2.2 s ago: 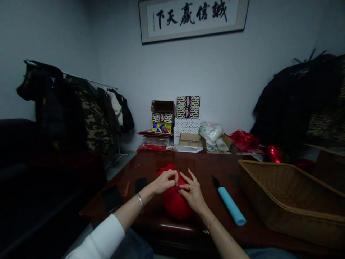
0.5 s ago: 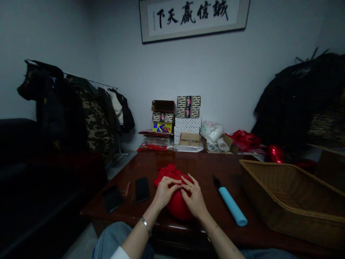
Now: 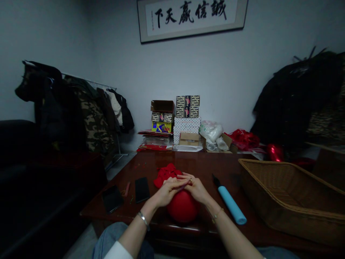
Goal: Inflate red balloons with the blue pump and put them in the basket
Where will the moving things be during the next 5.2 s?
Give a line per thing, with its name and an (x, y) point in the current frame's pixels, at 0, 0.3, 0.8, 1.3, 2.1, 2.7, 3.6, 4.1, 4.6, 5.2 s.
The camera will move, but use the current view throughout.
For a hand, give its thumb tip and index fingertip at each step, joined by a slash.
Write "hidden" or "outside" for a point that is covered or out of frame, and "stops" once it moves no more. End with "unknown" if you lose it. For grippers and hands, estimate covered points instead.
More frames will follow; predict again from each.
left hand: (182, 187)/(189, 181) (175, 183)/(180, 186) (175, 183)/(177, 181) (175, 179)/(176, 180) (174, 188)/(178, 185) (174, 187)/(176, 186) (178, 190)/(177, 177) (175, 184)/(178, 179) stops
right hand: (182, 184)/(179, 180) (184, 185)/(182, 188) (182, 179)/(179, 172) (176, 187)/(177, 181) (178, 187)/(178, 188) (180, 188)/(177, 189) (179, 186)/(175, 186) stops

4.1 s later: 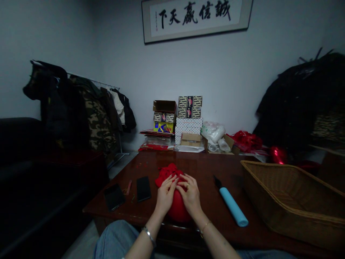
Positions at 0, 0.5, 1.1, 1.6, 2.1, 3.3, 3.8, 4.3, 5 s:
red balloon: (178, 202) (179, 201) (179, 202) (179, 199) (179, 190) (199, 174) (217, 170) (230, 168) (249, 162)
left hand: (177, 184)/(180, 179) (175, 181)/(178, 179) (176, 182)/(179, 179) (176, 187)/(176, 179) (177, 182)/(179, 175) (199, 177)/(206, 168) (217, 174)/(225, 166) (232, 172)/(240, 164) (252, 170)/(263, 161)
right hand: (179, 186)/(177, 185) (180, 182)/(178, 184) (178, 186)/(177, 185) (175, 206)/(183, 179) (177, 205)/(185, 175) (200, 188)/(209, 165) (219, 184)/(229, 162) (234, 181)/(247, 161) (255, 179)/(272, 158)

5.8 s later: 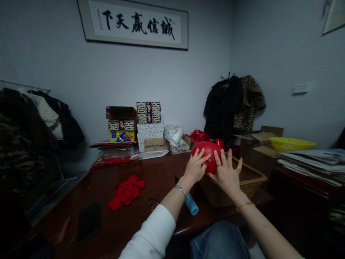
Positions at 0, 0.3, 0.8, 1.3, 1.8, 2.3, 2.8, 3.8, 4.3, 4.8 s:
red balloon: (207, 158) (213, 159) (221, 167) (216, 178) stops
red balloon: hidden hidden hidden hidden hidden hidden hidden (130, 205) (123, 215) (133, 211)
left hand: (206, 164)/(211, 156) (213, 164)/(218, 156) (219, 166)/(217, 155) (198, 168)/(196, 159) unknown

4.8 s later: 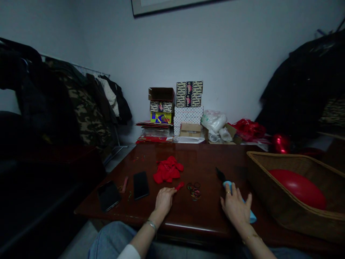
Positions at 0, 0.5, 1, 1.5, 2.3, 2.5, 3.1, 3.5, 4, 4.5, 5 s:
red balloon: (176, 189) (171, 192) (165, 194) (165, 193) hidden hidden hidden hidden hidden (162, 171) (160, 170)
blue hand pump: (237, 199) (229, 195) (218, 205) (217, 203) (212, 201) (211, 200) (202, 193) (194, 196) (191, 197) (192, 205) (198, 210)
left hand: (172, 195)/(178, 192) (172, 196)/(175, 188) (181, 192)/(181, 188) (182, 191)/(183, 190) (182, 194)/(184, 189) (183, 194)/(186, 187) (172, 176)/(180, 180) (172, 174)/(175, 174) (170, 171)/(175, 174) (164, 168)/(168, 174) (162, 167)/(167, 173)
right hand: (225, 197)/(227, 184) (232, 199)/(229, 186) (231, 214)/(217, 196) (230, 210)/(214, 195) (225, 209)/(209, 192) (223, 209)/(207, 191) (210, 201)/(201, 185) (205, 207)/(196, 188) (200, 208)/(194, 189) (201, 218)/(194, 196) (207, 223)/(199, 201)

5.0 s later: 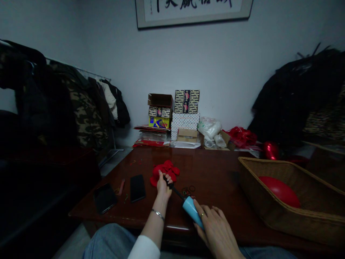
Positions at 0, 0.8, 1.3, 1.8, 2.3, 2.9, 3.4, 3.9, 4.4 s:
red balloon: (158, 172) (158, 173) (153, 171) (152, 169) (158, 173) (154, 171) (151, 171) (156, 173) (156, 174)
blue hand pump: (192, 210) (184, 202) (191, 210) (194, 211) (185, 201) (189, 209) (194, 213) (186, 205) (183, 202)
left hand: (160, 170)/(164, 175) (166, 173)/(170, 180) (162, 171)/(164, 177) (160, 168)/(164, 175) (167, 173)/(170, 179) (163, 171)/(166, 177) (160, 169)/(163, 175) (165, 173)/(168, 179) (166, 172)/(168, 179)
right hand: (200, 221)/(193, 201) (190, 211)/(185, 193) (200, 224)/(193, 203) (203, 225)/(195, 203) (192, 211)/(186, 193) (197, 221)/(190, 200) (203, 227)/(194, 205) (194, 217)/(187, 197) (189, 213)/(184, 195)

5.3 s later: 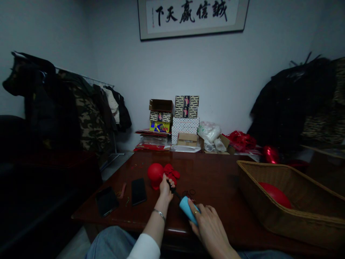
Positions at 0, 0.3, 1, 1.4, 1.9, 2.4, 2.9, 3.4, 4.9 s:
blue hand pump: (188, 209) (184, 202) (182, 202) (193, 214) (191, 211) (186, 203) (190, 212) (194, 216) (194, 218)
right hand: (196, 220)/(189, 200) (190, 211)/(185, 193) (188, 213)/(185, 194) (201, 229)/(194, 206) (199, 224)/(192, 203) (192, 213)/(187, 194) (198, 225)/(191, 203) (203, 230)/(195, 208) (201, 233)/(194, 210)

